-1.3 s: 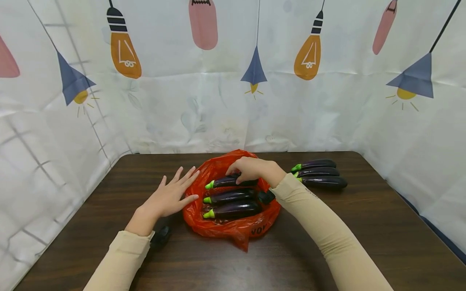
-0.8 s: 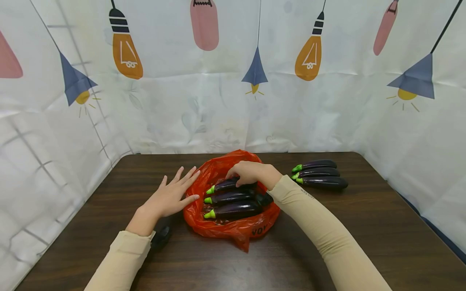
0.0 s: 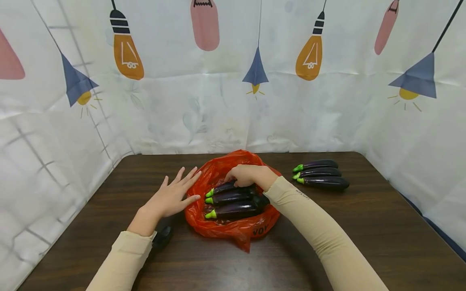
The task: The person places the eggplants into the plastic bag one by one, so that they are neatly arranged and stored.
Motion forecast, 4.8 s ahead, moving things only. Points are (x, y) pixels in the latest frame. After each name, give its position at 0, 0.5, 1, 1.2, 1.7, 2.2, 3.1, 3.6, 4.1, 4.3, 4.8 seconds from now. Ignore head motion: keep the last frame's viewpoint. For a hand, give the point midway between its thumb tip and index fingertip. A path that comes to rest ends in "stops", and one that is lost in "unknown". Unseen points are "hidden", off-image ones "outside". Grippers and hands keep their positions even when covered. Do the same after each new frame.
right hand: (221, 186) (224, 183) (227, 180) (227, 179) (231, 174) (246, 169) (282, 167) (301, 174) (318, 178) (319, 179) (324, 182)

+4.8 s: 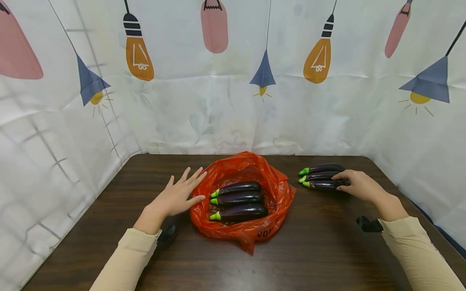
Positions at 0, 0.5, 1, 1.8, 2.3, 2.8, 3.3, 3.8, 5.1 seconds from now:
purple eggplant with green stem: (328, 185) (328, 185) (329, 185) (329, 187) (328, 185) (324, 180) (316, 172) (307, 167) (259, 170)
right hand: (330, 186) (333, 185) (336, 188) (338, 190) (336, 187) (331, 183) (320, 175) (311, 169) (261, 172)

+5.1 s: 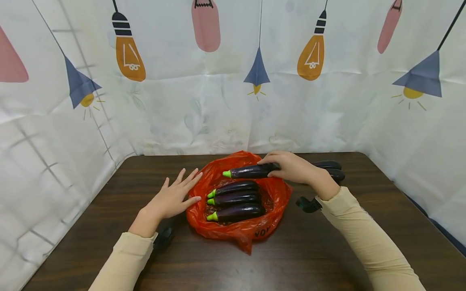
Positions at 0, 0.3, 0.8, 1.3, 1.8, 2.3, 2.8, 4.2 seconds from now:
purple eggplant with green stem: (252, 171) (246, 172) (238, 175) (234, 176) (233, 179) (231, 179) stops
right hand: (257, 171) (250, 172) (243, 175) (238, 176) (236, 177) (234, 176) stops

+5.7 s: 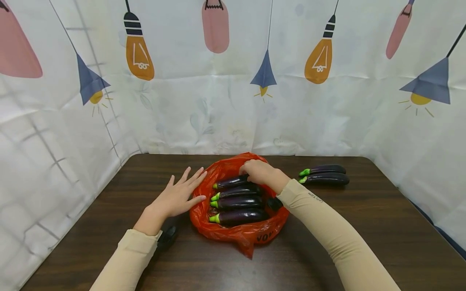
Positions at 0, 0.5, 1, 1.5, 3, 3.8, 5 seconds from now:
right hand: (237, 180) (237, 180) (238, 178) (247, 178) (308, 175) (327, 177) (331, 178)

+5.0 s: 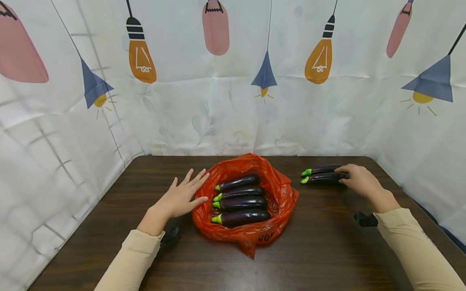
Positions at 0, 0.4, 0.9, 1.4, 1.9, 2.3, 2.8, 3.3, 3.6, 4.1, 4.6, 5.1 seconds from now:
purple eggplant with green stem: (325, 178) (324, 177) (324, 177) (323, 177) (322, 179) (321, 180) (321, 180) (320, 175) (318, 173) (313, 167) (301, 167) (283, 167)
right hand: (333, 178) (333, 179) (334, 179) (333, 180) (332, 182) (331, 183) (332, 182) (331, 178) (328, 176) (323, 171) (311, 171) (294, 172)

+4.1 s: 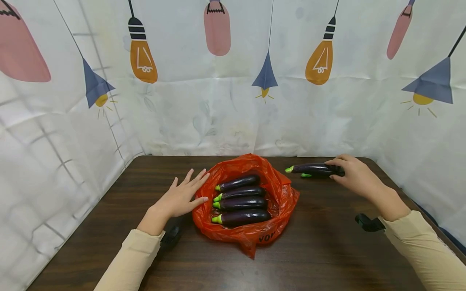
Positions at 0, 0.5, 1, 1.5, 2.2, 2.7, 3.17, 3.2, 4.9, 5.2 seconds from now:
purple eggplant with green stem: (315, 169) (303, 169) (286, 169) (271, 172) (248, 171) (240, 176) (239, 176) (239, 176) (239, 179) (239, 181)
right hand: (323, 171) (311, 171) (294, 172) (278, 175) (255, 172) (246, 175) (244, 174) (244, 174) (246, 177) (246, 179)

